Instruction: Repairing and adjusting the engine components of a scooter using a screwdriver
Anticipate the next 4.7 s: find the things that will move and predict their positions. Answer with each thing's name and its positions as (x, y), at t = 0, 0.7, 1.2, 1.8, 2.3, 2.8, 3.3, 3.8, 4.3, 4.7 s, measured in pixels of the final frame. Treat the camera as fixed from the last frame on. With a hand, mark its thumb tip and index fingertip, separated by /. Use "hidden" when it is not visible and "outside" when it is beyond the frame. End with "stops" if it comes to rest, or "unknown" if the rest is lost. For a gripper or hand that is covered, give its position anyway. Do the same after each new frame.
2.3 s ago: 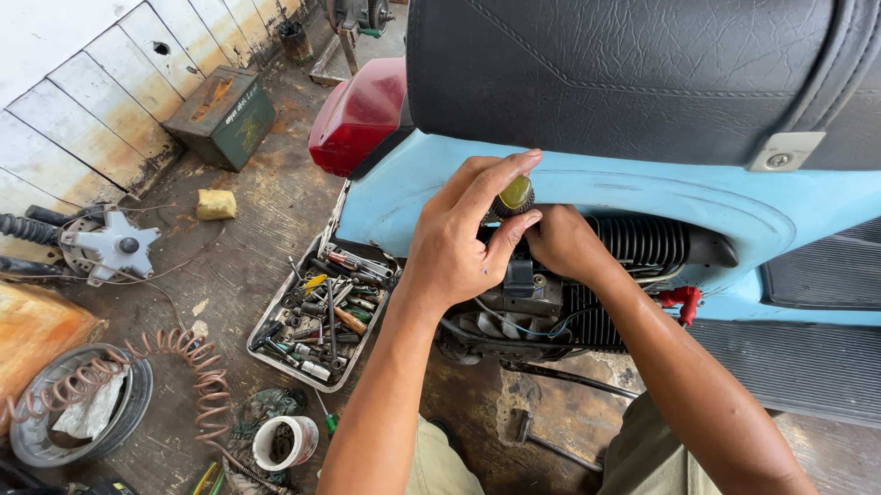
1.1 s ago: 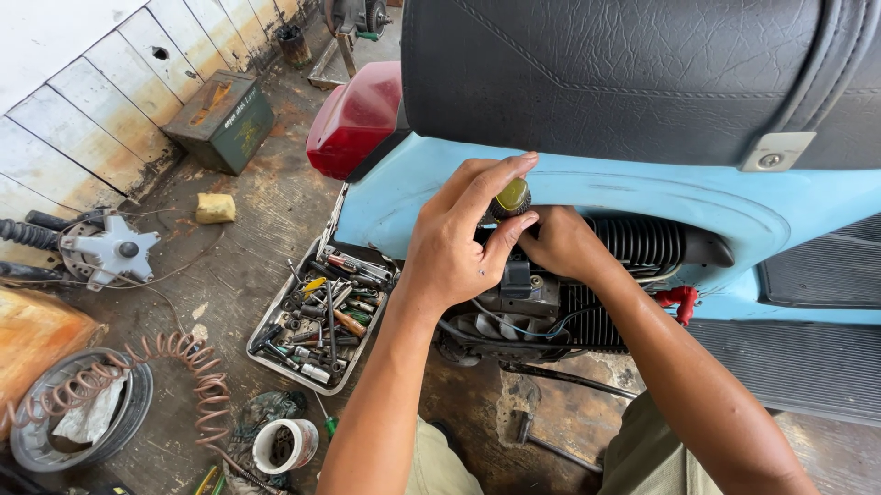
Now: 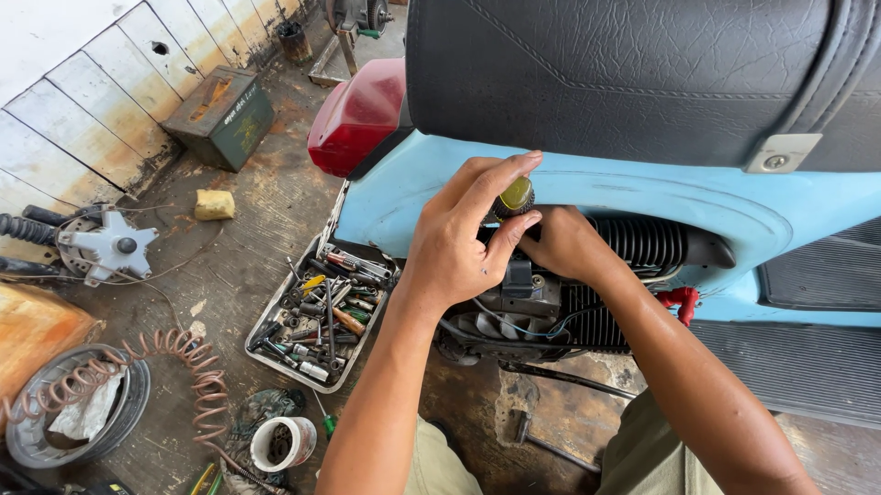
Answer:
yellow and black screwdriver: (515, 197) (513, 196) (519, 197) (532, 203) (538, 206) (546, 208) (552, 212) (551, 219) (664, 254) (821, 324)
round silver metal cap: hidden hidden (581, 249) (573, 255) (588, 259) (594, 268) (596, 278) (603, 289) (722, 296) (771, 339)
left hand: (539, 206)/(541, 152) (541, 203)/(538, 149) (547, 208)/(538, 149) (557, 215)/(550, 155) (563, 218)/(550, 156) (568, 221)/(553, 156) (573, 224)/(558, 160) (570, 238)/(562, 171) (676, 274)/(695, 211) (819, 351)/(879, 297)
right hand: (520, 231)/(539, 240) (542, 235)/(539, 218) (585, 270)/(586, 245) (578, 273)/(578, 251) (610, 259)/(582, 249) (619, 265)/(588, 256) (620, 273)/(587, 266) (623, 287)/(592, 277) (746, 309)/(725, 284) (770, 354)/(767, 335)

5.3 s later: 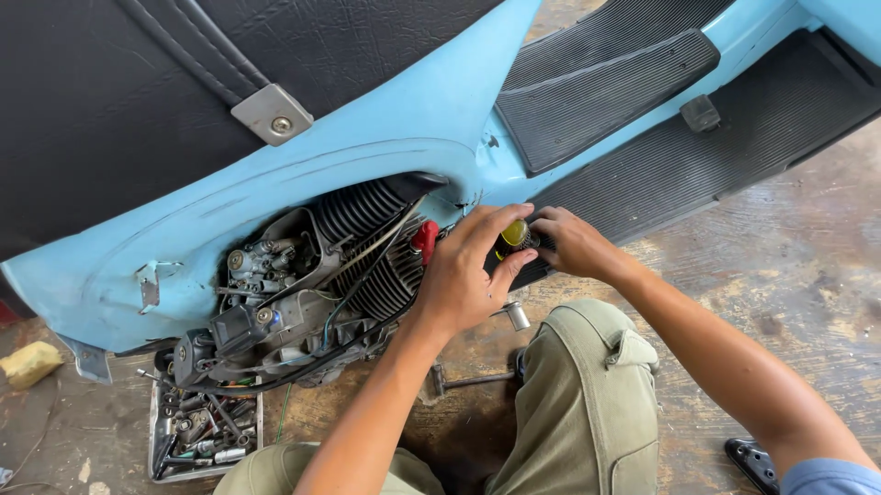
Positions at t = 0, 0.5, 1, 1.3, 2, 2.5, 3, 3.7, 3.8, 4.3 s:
yellow and black screwdriver: (515, 238) (455, 242) (353, 248) (303, 238) (275, 241) (273, 244) (286, 270) (297, 266) (296, 278) (300, 292)
left hand: (533, 247)/(531, 206) (470, 259)/(452, 212) (150, 295)/(174, 259) (109, 325)/(131, 305) (162, 322)/(191, 283) (170, 317)/(194, 290) (169, 317)/(190, 286) (164, 314)/(187, 289) (167, 312)/(188, 289) (178, 311)/(205, 291)
right hand: (539, 254)/(537, 235) (477, 281)/(479, 263) (344, 294)/(339, 273) (258, 269)/(259, 237) (220, 269)/(239, 245) (215, 275)/(238, 251) (235, 288)/(246, 265) (240, 286)/(258, 264) (242, 296)/(252, 271) (254, 299)/(255, 279)

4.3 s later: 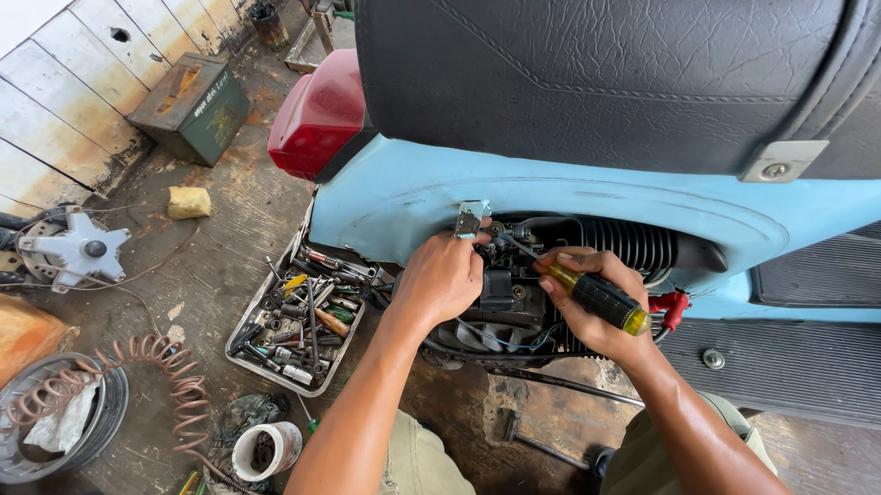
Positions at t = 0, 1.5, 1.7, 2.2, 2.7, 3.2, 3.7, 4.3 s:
yellow and black screwdriver: (600, 297) (597, 282) (614, 275) (721, 285) (744, 298) (761, 297) (781, 303) (775, 301)
left hand: (469, 249)/(482, 242) (464, 250)/(472, 246) (466, 249)/(475, 255) (474, 249)/(490, 221) (530, 251)/(538, 223) (551, 216)/(558, 228) (561, 206)/(568, 217) (562, 205)/(569, 214)
right hand: (543, 278)/(563, 263) (535, 264)/(562, 253) (546, 259)/(572, 252) (653, 257)/(688, 253) (666, 263)/(703, 255) (692, 258)/(719, 258) (706, 261)/(731, 260) (706, 260)/(730, 260)

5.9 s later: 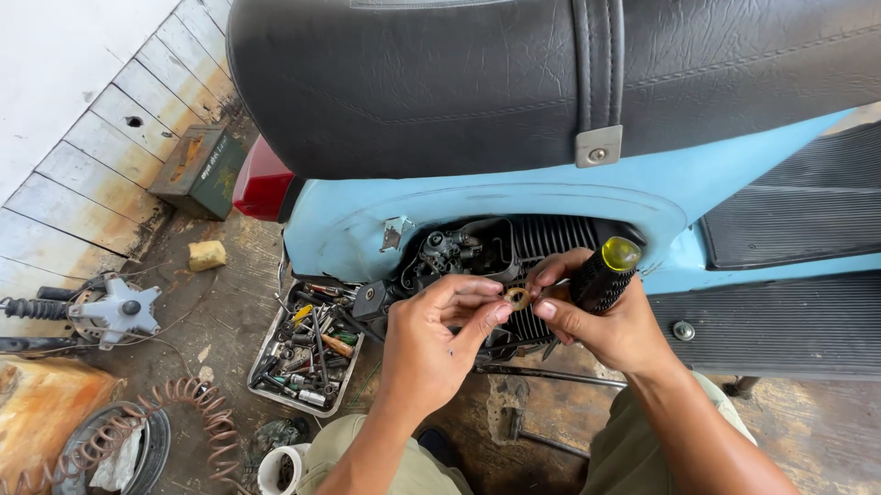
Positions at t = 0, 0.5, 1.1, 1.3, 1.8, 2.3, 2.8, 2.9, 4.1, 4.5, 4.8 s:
yellow and black screwdriver: (602, 279) (596, 281) (571, 320) (557, 322) (518, 285) (503, 277) (549, 291) (575, 290) (726, 322) (740, 349) (740, 349)
small brown ring washer: (518, 297) (519, 304) (505, 337) (479, 341) (399, 299) (393, 288) (386, 278) (405, 290) (695, 340) (691, 354) hidden
left hand: (505, 316)/(498, 292) (500, 316)/(496, 296) (495, 343)/(492, 338) (473, 350)/(466, 347) (402, 316)/(392, 310) (384, 282)/(374, 273) (399, 309)/(378, 297) (419, 321)/(396, 307) (686, 341)/(684, 331) (666, 376)/(662, 371) (472, 387)/(469, 378)
right hand: (544, 311)/(547, 286) (538, 311)/(541, 290) (526, 347)/(530, 331) (513, 349)/(512, 333) (483, 311)/(480, 286) (477, 297)/(479, 278) (520, 310)/(517, 283) (543, 312)/(541, 281) (738, 338)/(730, 306) (721, 336)/(707, 302) (549, 408)/(526, 380)

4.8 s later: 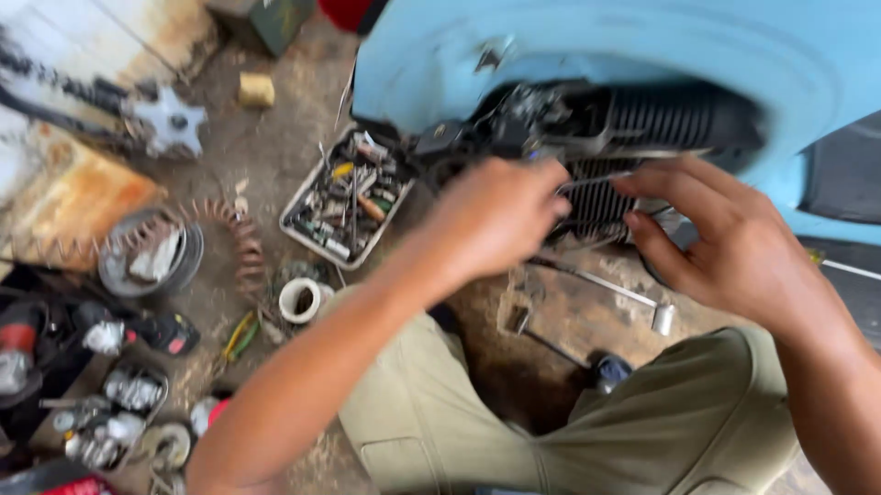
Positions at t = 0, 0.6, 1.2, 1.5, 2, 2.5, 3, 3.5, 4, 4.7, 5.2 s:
white plastic cup of small parts: (303, 300) (303, 300) (303, 300) (303, 300) (297, 303) (296, 323) (281, 329) stops
dirty dark green rag: (303, 272) (303, 272) (303, 272) (303, 272) (303, 272) (303, 272) (297, 292) (309, 294) (308, 291) (313, 299) (315, 304)
left hand: (555, 201)/(549, 199) (182, 259)/(194, 249) (195, 357)/(202, 350) (226, 359)/(229, 356) (277, 331)/(263, 318) (277, 328)/(277, 325) (277, 327)/(278, 320) (278, 321)/(278, 320) (283, 319)/(279, 317) (292, 315)/(282, 309) (284, 313)/(282, 308)
right hand: (641, 220)/(628, 186) (343, 238)/(331, 223) (291, 256)/(289, 248) (266, 281)/(270, 274) (296, 292)/(288, 281) (305, 309)/(293, 301) (261, 299)/(258, 293) (282, 304)/(275, 295) (286, 303)/(281, 297) (288, 290)/(286, 289) (296, 291)/(292, 289)

